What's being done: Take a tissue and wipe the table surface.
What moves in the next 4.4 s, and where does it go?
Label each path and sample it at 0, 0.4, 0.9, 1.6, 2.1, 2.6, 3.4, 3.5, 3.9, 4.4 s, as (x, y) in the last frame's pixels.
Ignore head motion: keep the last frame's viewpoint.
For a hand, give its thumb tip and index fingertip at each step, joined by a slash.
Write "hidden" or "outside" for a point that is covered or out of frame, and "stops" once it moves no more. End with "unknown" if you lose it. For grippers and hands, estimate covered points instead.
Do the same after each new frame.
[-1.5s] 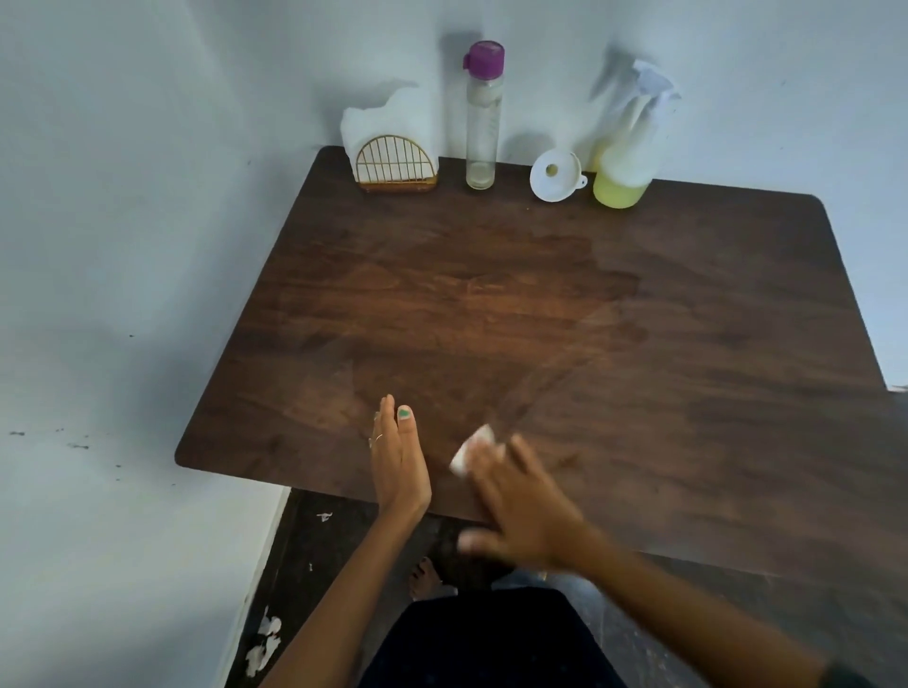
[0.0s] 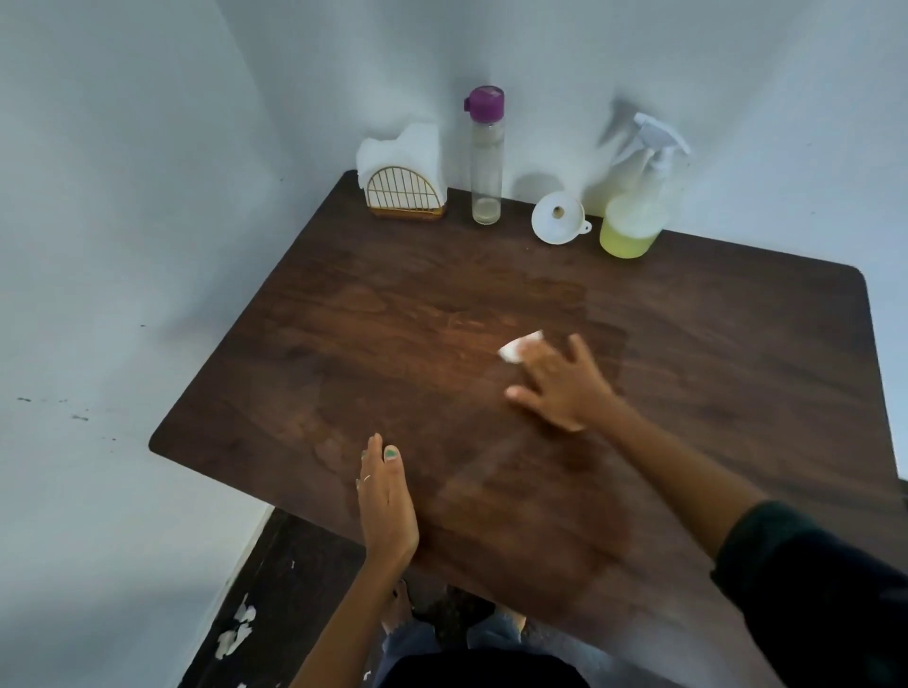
white tissue: (521, 348) (464, 286) (412, 360) (271, 314) (289, 379) (401, 391) (436, 461) (446, 454) (501, 393) (777, 387)
left hand: (385, 450)/(372, 434) (377, 447)/(364, 432) (266, 429)/(253, 418) (222, 364)/(210, 362) (232, 362)/(224, 359) (343, 397)/(333, 385) (431, 464)/(442, 452) (445, 452)/(450, 444) (502, 392)/(503, 387) (779, 387)/(783, 379)
right hand: (508, 386)/(520, 343) (425, 317)/(460, 286) (404, 407)/(419, 362) (271, 349)/(276, 312) (296, 427)/(298, 380) (383, 445)/(407, 402) (451, 457)/(443, 449) (453, 449)/(451, 442) (499, 402)/(504, 379) (774, 395)/(784, 381)

